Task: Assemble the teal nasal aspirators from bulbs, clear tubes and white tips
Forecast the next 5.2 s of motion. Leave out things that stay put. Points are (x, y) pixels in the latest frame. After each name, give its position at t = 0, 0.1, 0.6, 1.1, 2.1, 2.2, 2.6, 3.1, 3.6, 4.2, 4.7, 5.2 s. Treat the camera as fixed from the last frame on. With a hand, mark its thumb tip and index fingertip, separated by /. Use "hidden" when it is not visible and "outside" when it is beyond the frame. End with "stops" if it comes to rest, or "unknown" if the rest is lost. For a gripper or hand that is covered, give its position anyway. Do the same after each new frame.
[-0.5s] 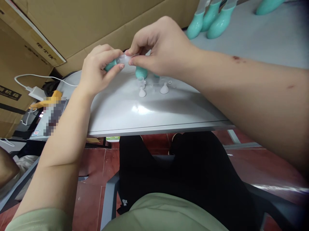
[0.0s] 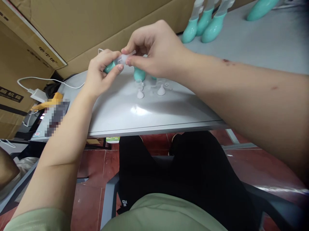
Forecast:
teal nasal aspirator with clear tube and white tip: (118, 62) (118, 63) (108, 69) (111, 70) (108, 64) (108, 64) (108, 64) (108, 64) hidden hidden hidden hidden
white cone tip: (141, 94) (141, 94) (141, 94) (141, 94) (141, 94) (139, 96) (139, 95) (134, 76) (133, 71) (134, 68) (134, 65) (134, 65)
left hand: (122, 68)/(124, 59) (122, 69)/(122, 61) (111, 69)/(107, 68) (115, 71)/(110, 58) (138, 93)/(139, 91) (136, 97)/(141, 96) (136, 97)/(134, 97) (130, 84)/(118, 80) (127, 84)/(116, 78) (129, 85)/(120, 76) (128, 76)/(124, 63) (128, 79)/(126, 64)
right hand: (128, 60)/(122, 61) (128, 61)/(121, 62) (133, 58)/(125, 63) (147, 86)/(147, 88) (149, 89)/(150, 95) (148, 88)/(149, 95) (147, 87)/(150, 94) (145, 69)/(136, 74) (139, 66)/(132, 67) (137, 63)/(131, 64) (139, 61)/(132, 65) (140, 61)/(134, 65)

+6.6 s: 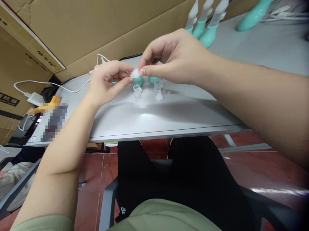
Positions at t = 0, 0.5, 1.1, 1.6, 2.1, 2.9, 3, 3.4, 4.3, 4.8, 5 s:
left hand: (134, 80)/(128, 74) (132, 86)/(134, 73) (133, 84)/(132, 77) (133, 84)/(131, 78) (130, 82)/(131, 72) (131, 84)/(131, 71) (130, 84)/(131, 72) (130, 83)/(128, 74) (133, 83)/(131, 78) (134, 83)/(130, 80) (134, 83)/(132, 81)
right hand: (135, 77)/(139, 73) (136, 76)/(134, 72) (140, 76)/(136, 76) (138, 76)/(137, 76) (141, 66)/(138, 69) (141, 68)/(140, 71) (141, 69)/(141, 72) (143, 70)/(139, 71) (137, 74)/(140, 74) (138, 74)/(140, 75) (138, 76)/(140, 75)

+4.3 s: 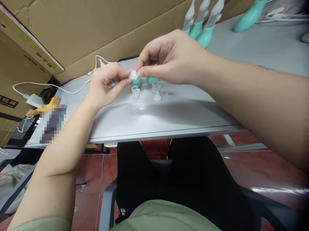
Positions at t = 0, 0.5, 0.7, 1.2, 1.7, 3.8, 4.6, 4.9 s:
white cone tip: (134, 75) (134, 77) (134, 77) (134, 74) (135, 71) hidden (140, 112) (140, 112)
left hand: (131, 84)/(128, 80) (132, 84)/(128, 81) (132, 84)/(130, 82) (130, 84)/(130, 74) (133, 79)/(130, 72) (132, 94)/(136, 91) (131, 96)/(135, 90) (133, 97)/(137, 90)
right hand: (135, 75)/(137, 75) (136, 76)/(137, 76) (136, 77)/(138, 76) (138, 75)/(135, 72) (129, 80)/(136, 71) (140, 98)/(142, 96) (144, 89)/(149, 95) (143, 89)/(148, 94)

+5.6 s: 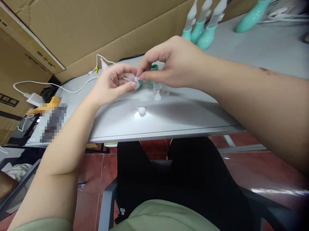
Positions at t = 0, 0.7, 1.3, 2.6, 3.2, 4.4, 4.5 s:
clear tube: (132, 80) (132, 80) (134, 82) (130, 67) (137, 70) (140, 77) (140, 78)
left hand: (141, 87)/(137, 77) (141, 88)/(139, 73) (145, 85)/(139, 77) (128, 74)/(130, 57) (129, 76)/(134, 63) (133, 80)/(133, 77) (133, 82)/(133, 77)
right hand: (137, 78)/(137, 81) (135, 83)/(138, 81) (136, 86)/(139, 83) (135, 85)/(139, 65) (137, 77)/(139, 70) (136, 87)/(140, 77) (140, 86)/(141, 78)

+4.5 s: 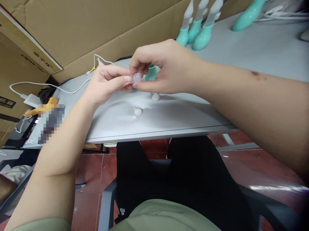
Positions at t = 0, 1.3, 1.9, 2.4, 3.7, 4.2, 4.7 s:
white cone tip: (138, 112) (138, 112) (138, 112) (138, 112) (138, 112) (138, 111) (138, 100)
clear tube: (135, 78) (133, 76) (131, 77) (133, 81) (126, 93) (129, 94) (128, 96)
left hand: (129, 83)/(130, 78) (132, 81)/(130, 78) (135, 78)/(129, 77) (135, 85)/(129, 83) (134, 101)/(124, 96) (136, 103)/(126, 98) (130, 103)/(125, 101)
right hand: (136, 86)/(137, 78) (130, 83)/(133, 75) (131, 84)/(129, 75) (134, 87)/(131, 80) unknown

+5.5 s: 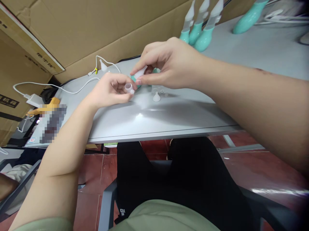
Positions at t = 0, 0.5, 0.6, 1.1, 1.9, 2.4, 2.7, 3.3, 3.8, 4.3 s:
white cone tip: (140, 73) (137, 73) (136, 71) (134, 74) (134, 78) (134, 73) (134, 71) (133, 70) (134, 76) (135, 75)
clear tube: (129, 89) (128, 80) (128, 80) (127, 81) (129, 80) (129, 75) (128, 74) hidden hidden hidden
left hand: (131, 98)/(133, 93) (137, 88)/(132, 89) (138, 87)/(130, 91) (137, 85)/(124, 91) (134, 82)/(138, 83) (133, 77)/(137, 79) (133, 75)/(135, 77) (133, 70)/(131, 77) (134, 79)/(129, 83) (135, 78)/(133, 79)
right hand: (132, 83)/(126, 78) (127, 81)/(131, 72) (126, 81)/(133, 72) (127, 84)/(133, 75) (129, 85)/(137, 79) (125, 78)/(140, 75) (124, 77)/(140, 74) (128, 74)/(142, 74) (127, 84)/(135, 79) (126, 79)/(136, 77)

